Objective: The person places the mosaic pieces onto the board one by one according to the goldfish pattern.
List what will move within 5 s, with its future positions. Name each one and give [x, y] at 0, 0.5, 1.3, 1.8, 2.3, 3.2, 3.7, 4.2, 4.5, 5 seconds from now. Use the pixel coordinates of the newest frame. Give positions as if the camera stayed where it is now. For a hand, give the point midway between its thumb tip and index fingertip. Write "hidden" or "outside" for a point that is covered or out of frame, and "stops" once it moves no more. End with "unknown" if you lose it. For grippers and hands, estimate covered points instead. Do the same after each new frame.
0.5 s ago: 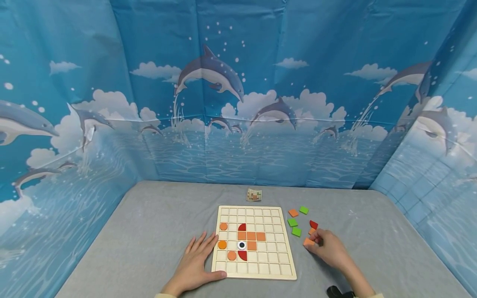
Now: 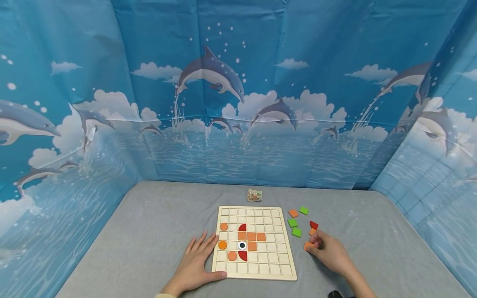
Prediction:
orange square tile: [309, 246] [300, 247] [271, 246] [263, 247] stops
right hand: [316, 246] [308, 247] [281, 245] [272, 245] [270, 244] [270, 244] [275, 241] [303, 232] [315, 231] [322, 232]

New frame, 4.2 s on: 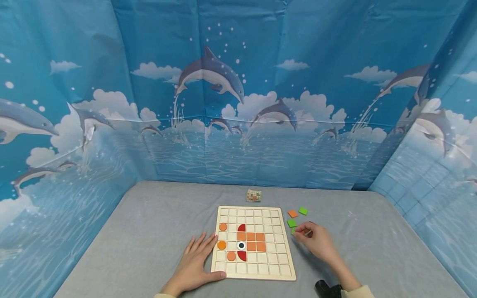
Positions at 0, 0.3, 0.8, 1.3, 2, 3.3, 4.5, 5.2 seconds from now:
orange square tile: [313, 234] [313, 233] [313, 233] [313, 235] [312, 239] [303, 244] [261, 255] [252, 257]
right hand: [302, 233] [314, 232] [322, 234] [323, 238] [321, 242] [310, 245] [268, 253] [261, 256]

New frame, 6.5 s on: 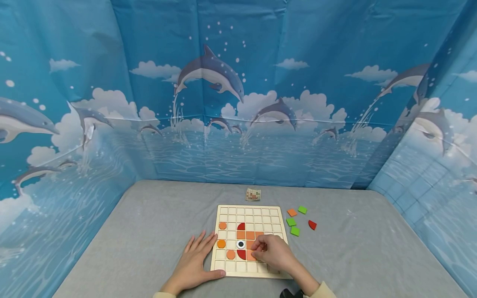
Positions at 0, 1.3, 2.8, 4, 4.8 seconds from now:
orange square tile: [292, 212] [292, 212] [292, 216] [295, 220] [295, 222]
right hand: [259, 254] [267, 247] [299, 217] [303, 222] [305, 223]

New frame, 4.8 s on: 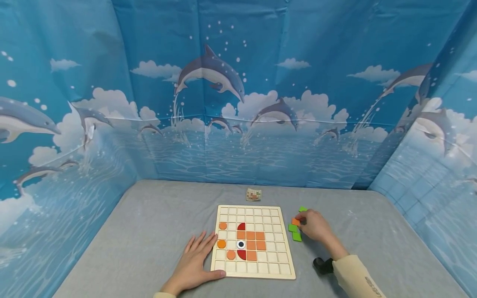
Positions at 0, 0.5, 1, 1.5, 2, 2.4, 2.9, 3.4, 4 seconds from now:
orange square tile: [296, 222] [297, 221] [298, 222] [287, 226] [273, 241] [266, 252] [263, 255] stops
right hand: [305, 223] [305, 224] [308, 223] [295, 228] [281, 241] [275, 250] [271, 253] stops

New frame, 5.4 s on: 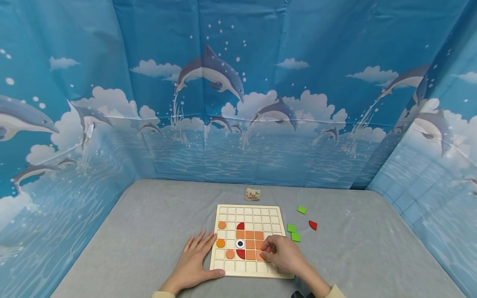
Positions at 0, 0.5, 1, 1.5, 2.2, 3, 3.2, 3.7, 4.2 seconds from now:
red quarter-circle tile: [313, 225] [313, 225] [313, 225] [313, 225] [313, 228] [314, 233] stops
right hand: [268, 254] [270, 251] [292, 233] [310, 226] [318, 228] [320, 235] stops

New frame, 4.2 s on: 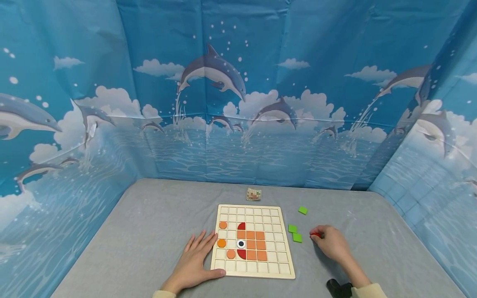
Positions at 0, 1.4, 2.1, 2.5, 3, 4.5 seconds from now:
red quarter-circle tile: [315, 234] [287, 245] [274, 254] stops
right hand: [319, 237] [294, 242] [283, 252] [280, 253] [278, 252] [277, 255]

